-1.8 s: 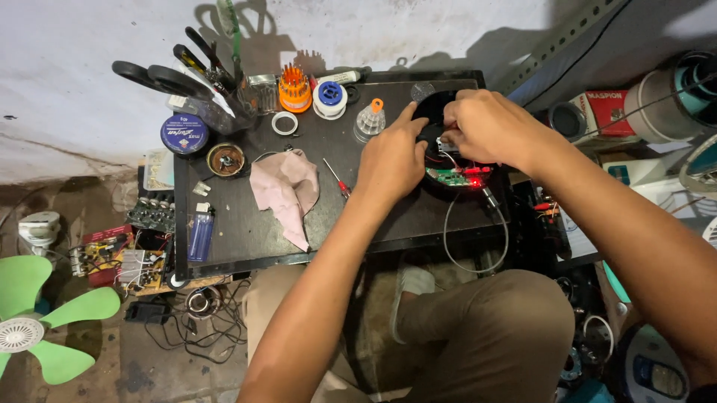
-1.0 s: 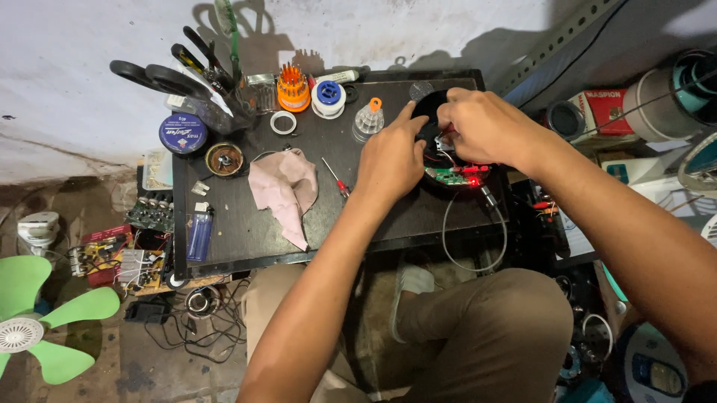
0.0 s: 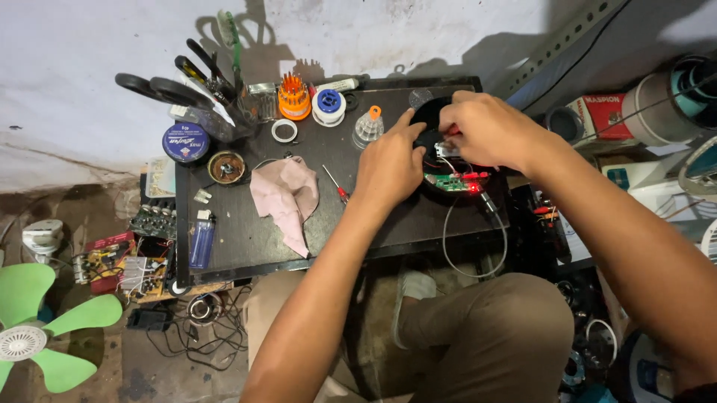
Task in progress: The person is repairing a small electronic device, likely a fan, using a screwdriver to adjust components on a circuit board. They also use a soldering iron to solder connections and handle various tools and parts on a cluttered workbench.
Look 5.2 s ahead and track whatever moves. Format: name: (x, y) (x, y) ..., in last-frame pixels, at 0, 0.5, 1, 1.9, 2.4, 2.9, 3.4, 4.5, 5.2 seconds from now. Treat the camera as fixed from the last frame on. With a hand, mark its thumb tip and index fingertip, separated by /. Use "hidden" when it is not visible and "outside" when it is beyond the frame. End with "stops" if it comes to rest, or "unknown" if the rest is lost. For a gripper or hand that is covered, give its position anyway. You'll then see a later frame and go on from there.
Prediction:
small red-handled screwdriver: hidden (485, 128) (483, 133) (488, 163) (480, 148) (470, 131) hidden hidden (456, 126)
left hand: (420, 152)/(424, 127) (420, 151)/(422, 127) (420, 151)/(422, 125) (419, 151)/(422, 128) (418, 151)/(423, 127) (421, 152)/(422, 127) (420, 152)/(422, 128) (419, 152)/(422, 127) (409, 132)/(409, 114)
right hand: (456, 140)/(449, 139) (481, 139)/(479, 129) (478, 144)/(476, 137) (482, 147)/(475, 142) (479, 148)/(477, 142) (482, 140)/(477, 135) (458, 141)/(450, 141) (450, 141)/(451, 145) (455, 135)/(454, 131)

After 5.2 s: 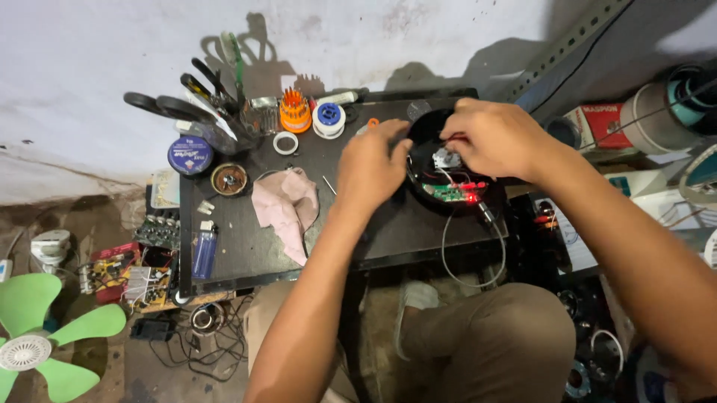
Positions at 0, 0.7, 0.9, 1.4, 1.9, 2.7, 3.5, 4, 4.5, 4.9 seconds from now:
small red-handled screwdriver: (454, 138) hidden hidden hidden (439, 91) (428, 229) (408, 223) (409, 229) (416, 231) (416, 230)
clear faceted plastic lens: (419, 110) (419, 110) (419, 110) (417, 107) (422, 111) (403, 249) (388, 234) (391, 241) stops
left hand: (407, 144)/(407, 126) (416, 159)/(402, 144) (414, 165)/(402, 153) (357, 115)/(363, 139) (336, 103)/(352, 128) (373, 177)/(370, 175) (376, 183)/(372, 178) (383, 187)/(373, 179) (385, 185)/(380, 175) (383, 185)/(379, 174)
right hand: (452, 146)/(452, 142) (475, 114)/(478, 117) (478, 119)/(482, 130) (410, 119)/(438, 105) (424, 113)/(438, 105) (407, 236)/(407, 228) (397, 225)/(394, 215) (401, 232)/(396, 219) (405, 237)/(402, 225) (406, 238)/(402, 229)

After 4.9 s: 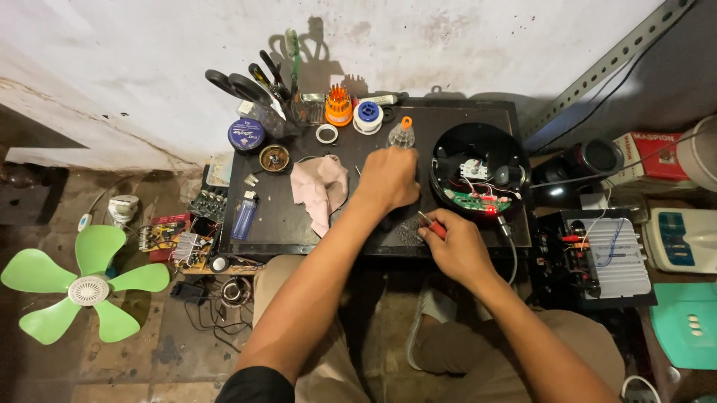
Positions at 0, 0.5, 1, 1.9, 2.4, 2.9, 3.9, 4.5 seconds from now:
small red-handled screwdriver: (435, 226) (433, 225) (432, 227) (426, 222) (436, 214) (469, 188) (474, 204) (469, 202)
clear faceted plastic lens: (411, 232) (412, 231) (413, 232) (410, 227) (408, 213) (441, 189) (449, 188) (448, 186)
left hand: (408, 181)/(406, 170) (393, 175)/(395, 169) (402, 177)/(397, 168) (400, 173)/(397, 165) (407, 161)/(411, 152) (432, 176)/(434, 161) (428, 187)/(444, 152) (432, 190)/(449, 157)
right hand: (424, 232)/(422, 223) (425, 231)/(422, 223) (423, 233)/(421, 224) (417, 228)/(417, 220) (415, 214)/(416, 207) (444, 184)/(446, 173) (455, 198)/(445, 185) (452, 200)/(446, 187)

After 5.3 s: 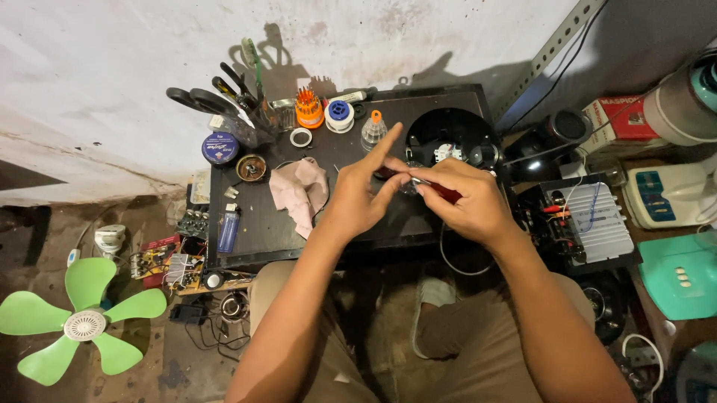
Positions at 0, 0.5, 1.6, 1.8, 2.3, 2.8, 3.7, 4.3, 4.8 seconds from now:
small red-handled screwdriver: (440, 190) (441, 186) (509, 152) (491, 144) hidden hidden hidden hidden hidden
clear faceted plastic lens: (410, 185) (408, 181) (449, 153) (450, 154) stops
left hand: (405, 178)/(399, 124) (405, 174)/(392, 124) (439, 142)/(447, 127) (440, 144)/(447, 130) (443, 145)/(449, 130) (443, 145)/(450, 131) (445, 144)/(452, 134) stops
right hand: (420, 186)/(411, 174) (417, 181)/(410, 170) (489, 155)/(483, 144) (474, 153)/(468, 148) (460, 147)/(452, 151) (458, 149)/(451, 152) (462, 150)/(459, 152) (467, 152)/(462, 152) (464, 145)/(461, 141)

